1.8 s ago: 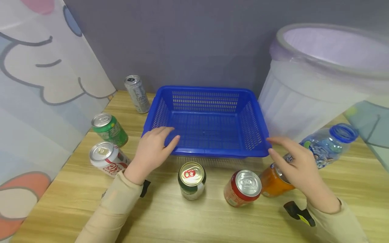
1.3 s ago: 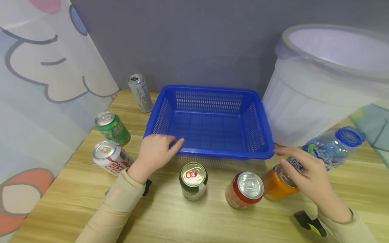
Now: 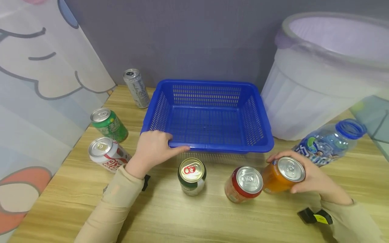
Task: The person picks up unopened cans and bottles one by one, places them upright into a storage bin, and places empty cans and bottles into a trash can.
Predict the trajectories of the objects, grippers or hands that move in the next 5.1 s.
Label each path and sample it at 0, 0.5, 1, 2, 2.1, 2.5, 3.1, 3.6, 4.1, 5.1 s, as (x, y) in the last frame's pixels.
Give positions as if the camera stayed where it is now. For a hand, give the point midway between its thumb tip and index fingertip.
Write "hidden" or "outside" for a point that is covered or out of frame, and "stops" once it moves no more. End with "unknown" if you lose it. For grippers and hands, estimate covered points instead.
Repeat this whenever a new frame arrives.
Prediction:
orange Fanta can: (282, 175) (281, 175) (282, 175) (282, 176) (283, 175) (284, 173) (284, 168) (293, 161) (297, 151) (271, 121)
right hand: (285, 176) (284, 178) (281, 178) (280, 177) (281, 177) (282, 175) (283, 170) (291, 161) (293, 147) (266, 111)

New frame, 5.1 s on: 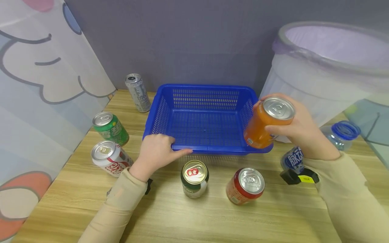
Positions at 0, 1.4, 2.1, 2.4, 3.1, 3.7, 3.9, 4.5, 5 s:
orange Fanta can: (269, 123) (243, 97) (234, 95) (232, 96) (230, 100) (229, 107) (228, 108) (230, 106) (231, 106)
right hand: (264, 114) (239, 85) (233, 83) (230, 85) (227, 93) (229, 101) (229, 103) (231, 100) (232, 100)

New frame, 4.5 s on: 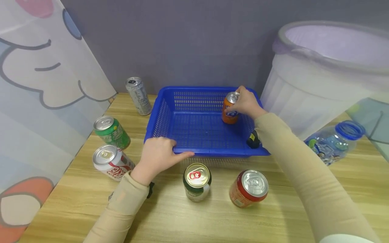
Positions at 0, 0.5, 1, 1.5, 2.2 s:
right hand: (232, 102) (233, 101) (232, 100) (235, 95) (234, 85)

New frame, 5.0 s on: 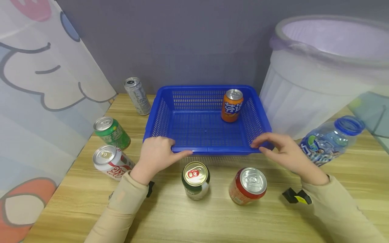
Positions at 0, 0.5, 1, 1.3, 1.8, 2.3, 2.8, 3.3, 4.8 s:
right hand: (259, 148) (271, 155) (265, 171) (261, 175) (254, 184) (250, 189) (248, 192) stops

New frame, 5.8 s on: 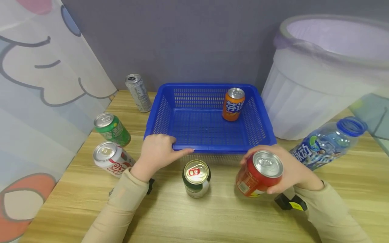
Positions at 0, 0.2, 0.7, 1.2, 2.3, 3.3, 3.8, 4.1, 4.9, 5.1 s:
red soda can: (259, 174) (260, 172) (258, 168) (259, 155) (259, 129) (250, 123) (245, 126) (244, 126) (241, 127) (239, 128)
right hand: (257, 177) (257, 175) (256, 170) (259, 150) (264, 116) (251, 115) (244, 120) (243, 121) (240, 124) (239, 125)

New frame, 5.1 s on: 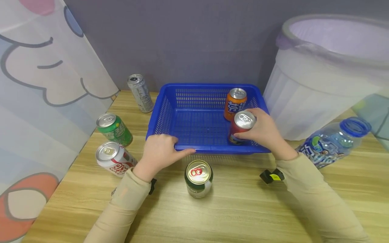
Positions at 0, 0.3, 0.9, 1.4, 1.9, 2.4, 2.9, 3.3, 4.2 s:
right hand: (241, 125) (241, 127) (240, 127) (241, 122) (241, 117) (241, 116) (240, 116) (242, 114) (245, 122)

